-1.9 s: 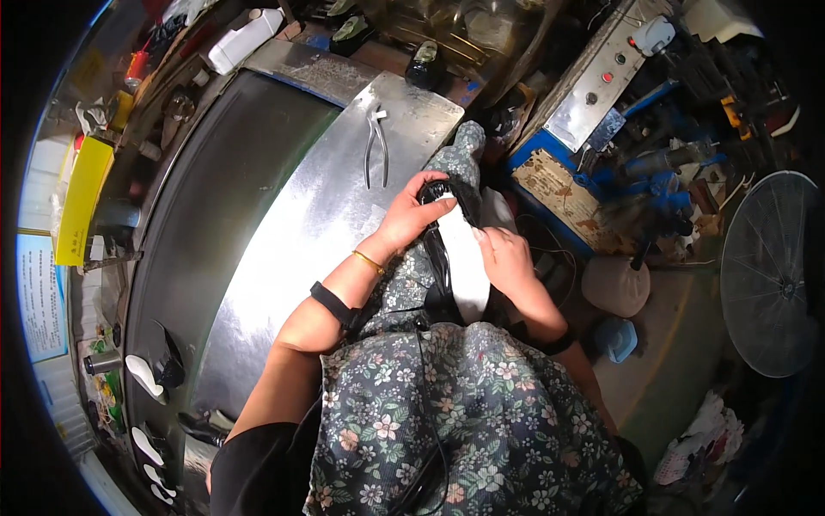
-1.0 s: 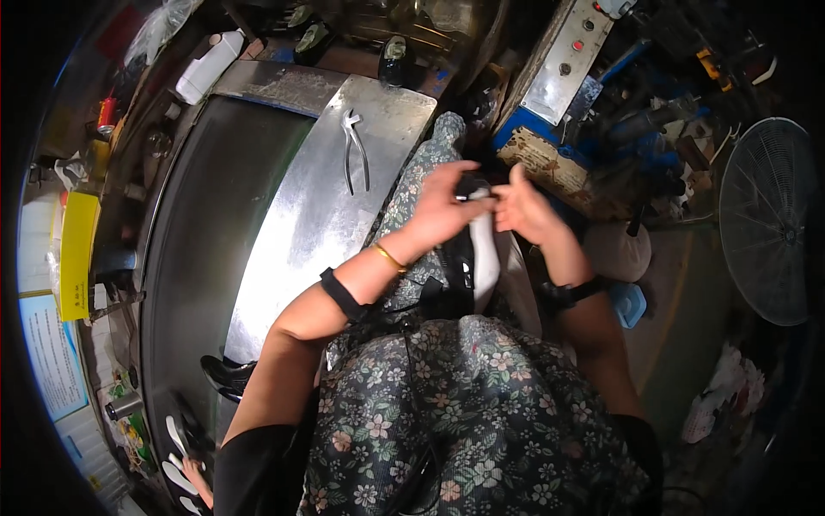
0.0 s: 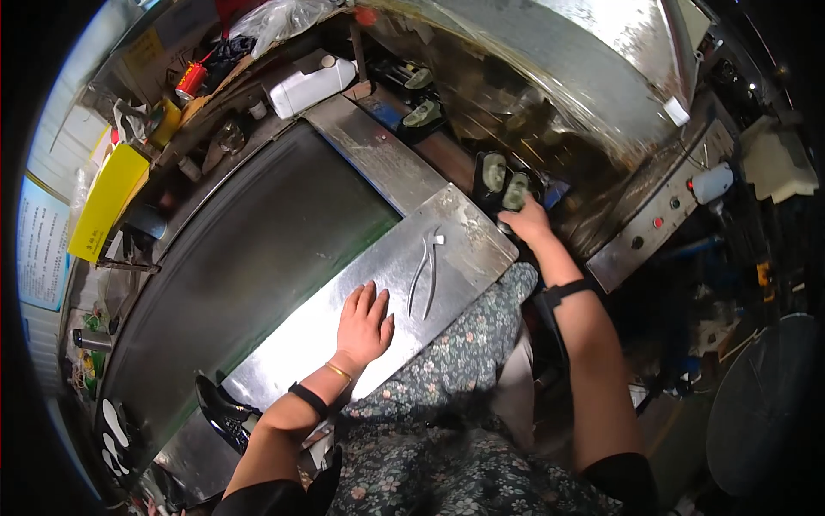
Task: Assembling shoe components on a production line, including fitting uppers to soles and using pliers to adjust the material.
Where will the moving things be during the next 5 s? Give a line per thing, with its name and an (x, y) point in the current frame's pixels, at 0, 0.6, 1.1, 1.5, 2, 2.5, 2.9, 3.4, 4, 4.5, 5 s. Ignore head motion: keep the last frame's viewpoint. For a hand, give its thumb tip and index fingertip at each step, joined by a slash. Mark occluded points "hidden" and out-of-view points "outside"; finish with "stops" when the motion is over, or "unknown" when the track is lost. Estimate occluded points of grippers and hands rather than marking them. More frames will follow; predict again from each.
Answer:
black loafer on a last with white insole: (517, 193) (462, 153) stops
black loafer on a last with white insole: (228, 413) (228, 413) (239, 432) (462, 418) (479, 404) (475, 387) (464, 392) (468, 396) (442, 383) (439, 380) (414, 364)
left hand: (390, 319)/(385, 292) (386, 325)/(382, 304) (231, 394)/(213, 383) (413, 465)/(446, 464) (511, 321)/(523, 325) (502, 335)/(504, 305) (489, 347)/(489, 322) (448, 311)/(474, 316) (431, 371)/(420, 346) (457, 304)/(455, 305) (378, 294)/(405, 298)
right hand: (503, 216)/(521, 198) (454, 254)/(447, 245) (496, 361)/(489, 348) (513, 319)/(501, 290) (510, 359)/(518, 336) (495, 375)/(494, 360) (495, 360)/(480, 352) (481, 374)/(488, 350) (447, 370)/(476, 344) (474, 295)/(480, 291) (422, 397)/(438, 359)

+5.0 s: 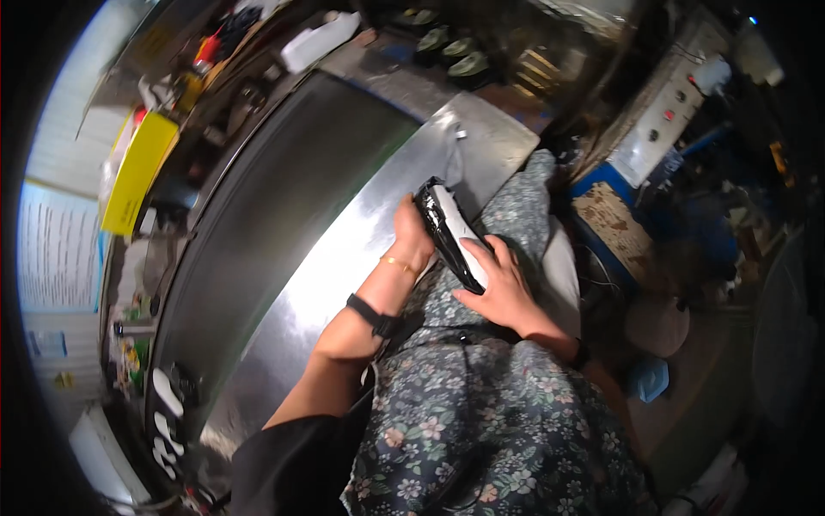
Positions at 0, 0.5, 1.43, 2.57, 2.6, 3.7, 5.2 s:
black loafer on a last with white insole: (451, 236) (777, 206) (773, 200) (780, 179) (780, 179) (782, 177) (748, 206)
left hand: (411, 191)/(437, 192) (489, 291)/(498, 275) (493, 284)/(501, 271) (489, 287)/(497, 274) (489, 286)/(497, 274) (488, 285)/(495, 273) (518, 278)/(524, 268)
right hand: (465, 285)/(475, 238) (757, 226)/(775, 209) (749, 211)/(768, 195) (767, 180)/(780, 168) (767, 179)/(780, 168) (773, 171)/(789, 164) (711, 234)/(748, 224)

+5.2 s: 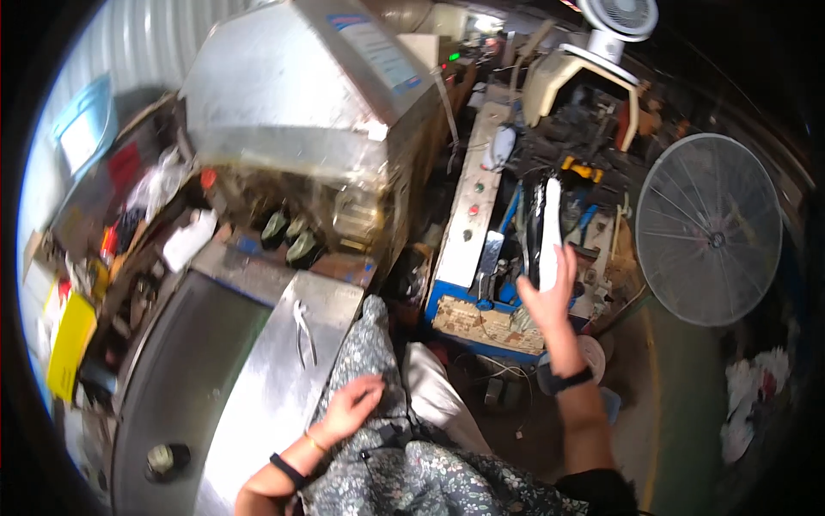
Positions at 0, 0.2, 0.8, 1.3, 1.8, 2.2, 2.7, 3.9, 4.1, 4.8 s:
black loafer on a last with white insole: (544, 235) (401, 322) (357, 402) (344, 241) (344, 241) (344, 241) (344, 241) (344, 241) (344, 241) hidden
black loafer on a last with white insole: (168, 461) (168, 461) (168, 461) (168, 461) (183, 433) (167, 390) (362, 387) (385, 399) (378, 402) (363, 389)
left hand: (379, 397)/(382, 388) (333, 324)/(363, 315) (265, 412)/(257, 404) (213, 458)/(193, 439) (187, 448)/(168, 433) (186, 406)/(163, 389) (298, 332)/(339, 322) (370, 368)/(364, 348) (368, 373)/(361, 355) (332, 352)/(339, 372)
right hand: (527, 279)/(556, 246) (398, 395)/(437, 338) (402, 390)/(384, 378) (317, 330)/(315, 318) (403, 392)/(398, 382) (356, 374)/(347, 366) (345, 344)/(346, 322) (406, 361)/(400, 381) (382, 375)/(379, 396) (363, 369)/(371, 357)

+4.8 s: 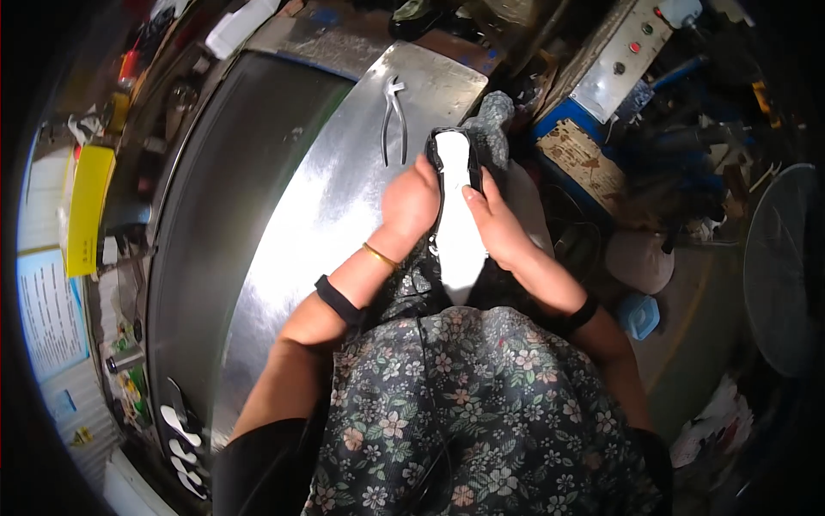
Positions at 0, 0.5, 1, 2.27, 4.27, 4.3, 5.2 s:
black loafer on a last with white insole: (458, 215) (447, 220) (444, 230) (776, 144) hidden hidden hidden
black loafer on a last with white insole: hidden hidden hidden hidden (191, 322) (193, 320) (187, 260)
left hand: (427, 157)/(427, 183) (431, 194)/(417, 175) (438, 139)/(436, 155) (454, 231)/(461, 217) (191, 325)/(198, 329) (197, 310)/(206, 312) (194, 277)/(167, 274)
right hand: (465, 189)/(475, 172) (467, 200)/(483, 171) (458, 131)/(470, 139) (745, 157)/(755, 138) (567, 194)/(568, 184) (564, 201)/(566, 191) (612, 249)/(612, 243)

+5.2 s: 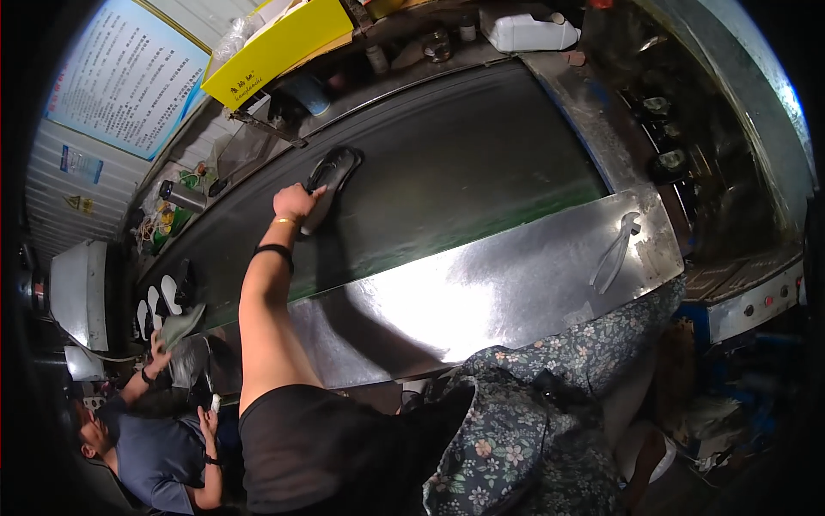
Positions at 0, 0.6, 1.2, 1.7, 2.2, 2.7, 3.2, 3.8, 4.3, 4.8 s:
black loafer on a last with white insole: (329, 184) (615, 320) (633, 409) (618, 377) (606, 377) (611, 381) (601, 362) (586, 356) (610, 346) (556, 261)
left hand: (324, 205)/(298, 178) (572, 370)/(575, 290) (673, 345)/(671, 359) (645, 350)/(655, 321) (641, 350)/(648, 327) (647, 336)/(652, 322) (599, 354)/(601, 321) (635, 313)/(626, 292) (584, 369)/(598, 332) (528, 324)/(541, 295)
right hand: (651, 435)/(654, 430) (651, 293)/(685, 255) (649, 399)/(673, 383) (612, 378)/(631, 362) (636, 359)/(606, 357) (620, 373)/(634, 355) (607, 359)/(632, 345) (652, 303)/(645, 308) (680, 290)/(659, 281) unknown

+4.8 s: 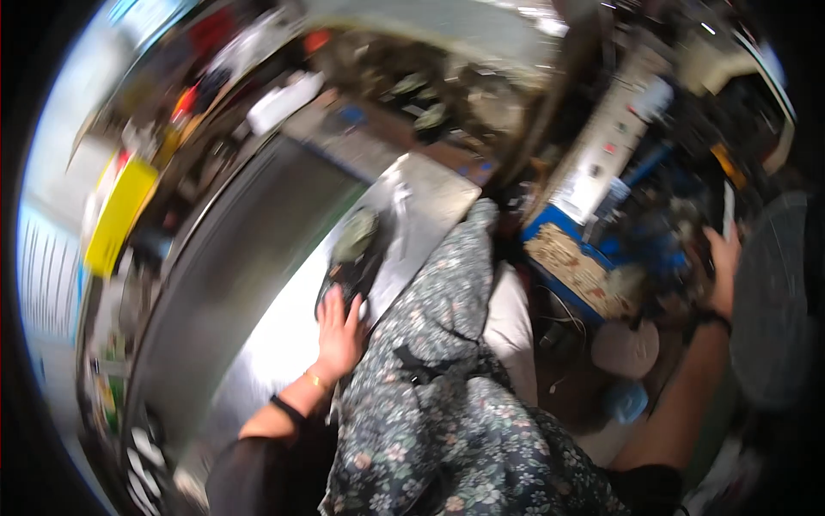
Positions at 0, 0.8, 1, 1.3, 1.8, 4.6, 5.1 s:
black loafer on a last with white insole: (724, 217) (454, 345) (458, 311) (464, 163) (436, 138) stops
black loafer on a last with white insole: (352, 262) (349, 264) (349, 264) (367, 250) (545, 243) hidden hidden
left hand: (369, 323)/(360, 295) (465, 338)/(459, 305) (382, 285)/(368, 260) (371, 245)/(349, 223) (475, 304)/(474, 255) (299, 358)/(281, 345) (295, 360)/(276, 345)
right hand: (714, 233)/(735, 217) (477, 352)/(467, 322) (506, 314)/(493, 304) (458, 179)/(474, 164) (570, 265)/(578, 224) unknown

